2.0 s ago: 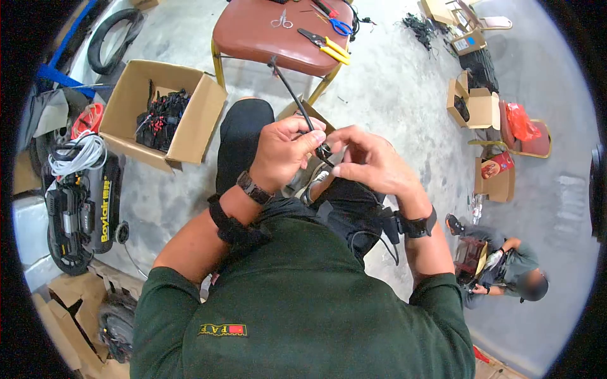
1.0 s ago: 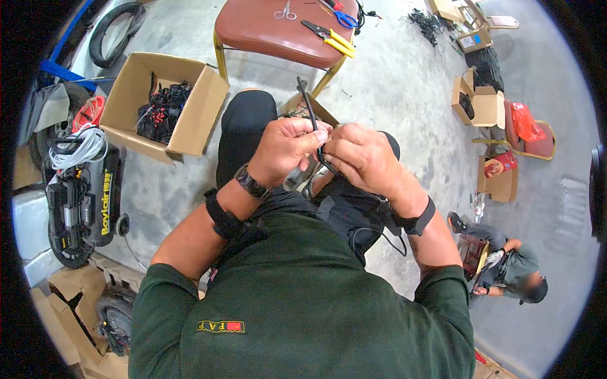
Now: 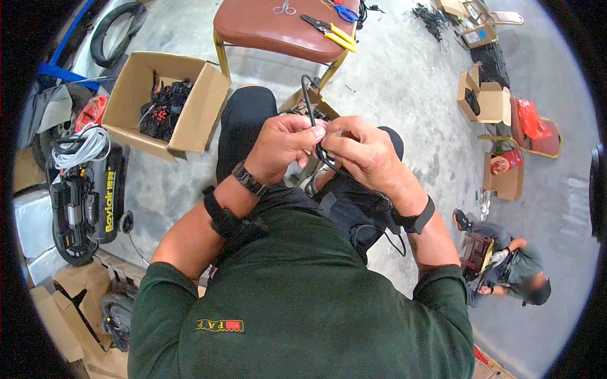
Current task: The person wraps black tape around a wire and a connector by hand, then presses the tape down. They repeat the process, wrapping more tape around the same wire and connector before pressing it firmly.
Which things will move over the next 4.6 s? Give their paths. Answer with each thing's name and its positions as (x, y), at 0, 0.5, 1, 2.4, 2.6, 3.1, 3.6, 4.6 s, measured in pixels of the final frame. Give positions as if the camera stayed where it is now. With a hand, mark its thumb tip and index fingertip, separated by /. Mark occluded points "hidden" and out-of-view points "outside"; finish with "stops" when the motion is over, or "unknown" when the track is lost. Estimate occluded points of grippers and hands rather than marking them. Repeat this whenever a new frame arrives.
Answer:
right hand: (337, 152)/(328, 145) (332, 147)/(335, 146) (344, 144)/(332, 128) (348, 157)/(336, 143) (343, 160)/(335, 152) (344, 161)/(336, 156) (337, 164)/(338, 158) (336, 160)/(332, 150)

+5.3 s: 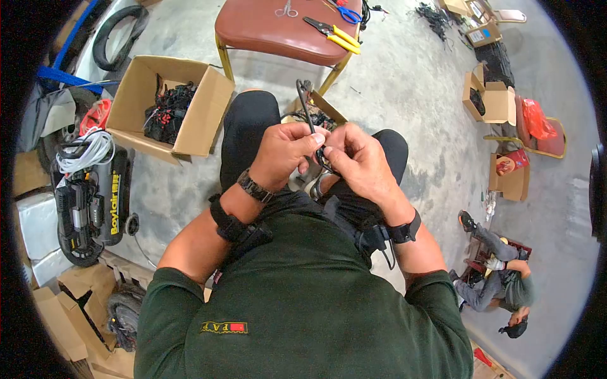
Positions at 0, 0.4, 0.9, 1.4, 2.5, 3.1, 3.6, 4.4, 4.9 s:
right hand: (331, 148)/(332, 147) (344, 145)/(335, 140) (339, 160)/(335, 153) (331, 161)/(338, 160) (338, 158)/(336, 152) (328, 149)/(338, 152) (333, 158)/(336, 158) (325, 154)/(331, 151) (330, 158)/(334, 153)

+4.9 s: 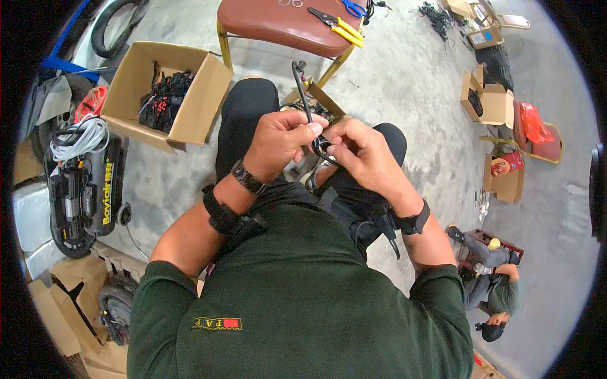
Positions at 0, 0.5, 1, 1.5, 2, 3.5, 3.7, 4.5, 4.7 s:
black wire with connector: (310, 122) (312, 124) (313, 124) (313, 127) (309, 122) (315, 164) (311, 170) (323, 172) (318, 172)
roll of black tape: (321, 145) (320, 148) (322, 150) (319, 153) (322, 145) (324, 157) (322, 171) hidden hidden
left hand: (316, 127)/(323, 128) (319, 128)/(324, 130) (320, 129)/(324, 131) (319, 132)/(324, 133) (317, 126)/(322, 124) (306, 166)/(301, 163) (300, 175)/(300, 168) (316, 180)/(321, 170) (313, 175)/(314, 170)
right hand: (331, 148)/(336, 143) (329, 155)/(333, 150) (329, 140)/(335, 139) (332, 159)/(335, 155) (332, 148)/(334, 152) (330, 171)/(338, 170) (327, 178)/(334, 175) stops

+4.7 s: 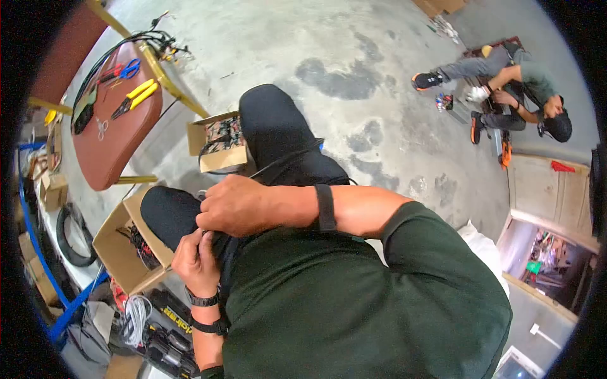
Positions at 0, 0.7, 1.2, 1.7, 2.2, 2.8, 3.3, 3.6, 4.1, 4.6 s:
black wire with connector: (204, 232) (203, 214) (199, 201) (194, 196) (195, 195) (198, 195) (198, 195) (197, 191) (197, 195) (194, 201)
roll of black tape: hidden hidden (201, 203) (201, 206) (204, 207) (213, 211) (216, 212) (210, 207) (209, 212) (206, 222)
left hand: (207, 235)/(202, 233) (203, 219)/(200, 213) (196, 210)/(197, 205) (186, 201)/(190, 196) (189, 200)/(192, 194) (192, 200)/(195, 194) unknown
right hand: (218, 227)/(219, 221) (212, 213)/(206, 202) (212, 216)/(191, 192) (210, 220)/(202, 201) (210, 217)/(200, 210) (206, 208)/(204, 211) (204, 209)/(205, 210) (205, 214)/(203, 208) (222, 229)/(205, 204) (222, 241)/(194, 212)

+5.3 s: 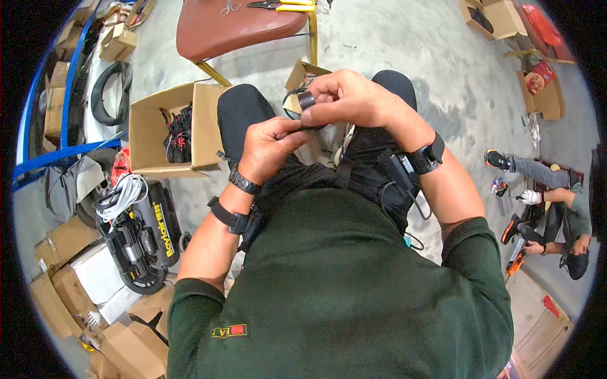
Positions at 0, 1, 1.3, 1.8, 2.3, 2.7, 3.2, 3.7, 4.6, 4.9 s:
black wire with connector: (305, 129) (318, 133) (322, 132) (312, 118) (311, 115) (315, 120) (317, 119) (313, 111) (326, 126) (320, 130)
roll of black tape: (305, 101) (301, 107) (307, 115) (317, 109) (319, 127) (321, 136) (323, 139) (320, 134) (347, 152) (356, 137)
left hand: (305, 139)/(302, 130) (314, 141)/(314, 129) (314, 140)/(315, 128) (313, 125)/(309, 118) (311, 123)/(307, 122) (313, 126)/(313, 122) (314, 124)/(315, 120) (308, 113)/(307, 106) (314, 128)/(316, 123) (315, 128)/(316, 127)
right hand: (310, 120)/(323, 113) (294, 104)/(314, 115) (295, 107)/(319, 115) (336, 140)/(333, 120) (318, 126)/(308, 115) (317, 137)/(309, 129) (319, 127)/(313, 126) (323, 128)/(311, 127) (349, 141)/(330, 133) (356, 158)/(338, 128)

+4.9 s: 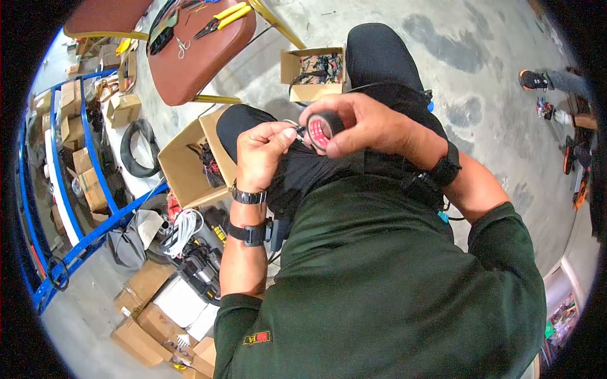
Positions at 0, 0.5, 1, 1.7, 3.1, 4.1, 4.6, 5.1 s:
black wire with connector: (299, 130) (304, 127) (299, 125) (307, 124) (306, 117) (319, 113) (307, 124) (309, 132)
roll of black tape: (323, 129) (314, 106) (296, 91) (297, 104) (319, 135) (336, 137) (320, 115) (295, 104)
left hand: (291, 131)/(294, 127) (301, 133)/(304, 124) (304, 132)/(298, 127) (308, 130)/(304, 120) (311, 122)/(312, 108) (310, 124)/(313, 111) (310, 128)/(308, 117) (311, 137)/(307, 134)
right hand: (329, 155)/(303, 127) (312, 125)/(308, 113) (293, 107)/(289, 91) (283, 101)/(309, 96) (310, 124)/(302, 124) (321, 116)/(317, 129) (324, 134)/(311, 117) (298, 125)/(324, 110)

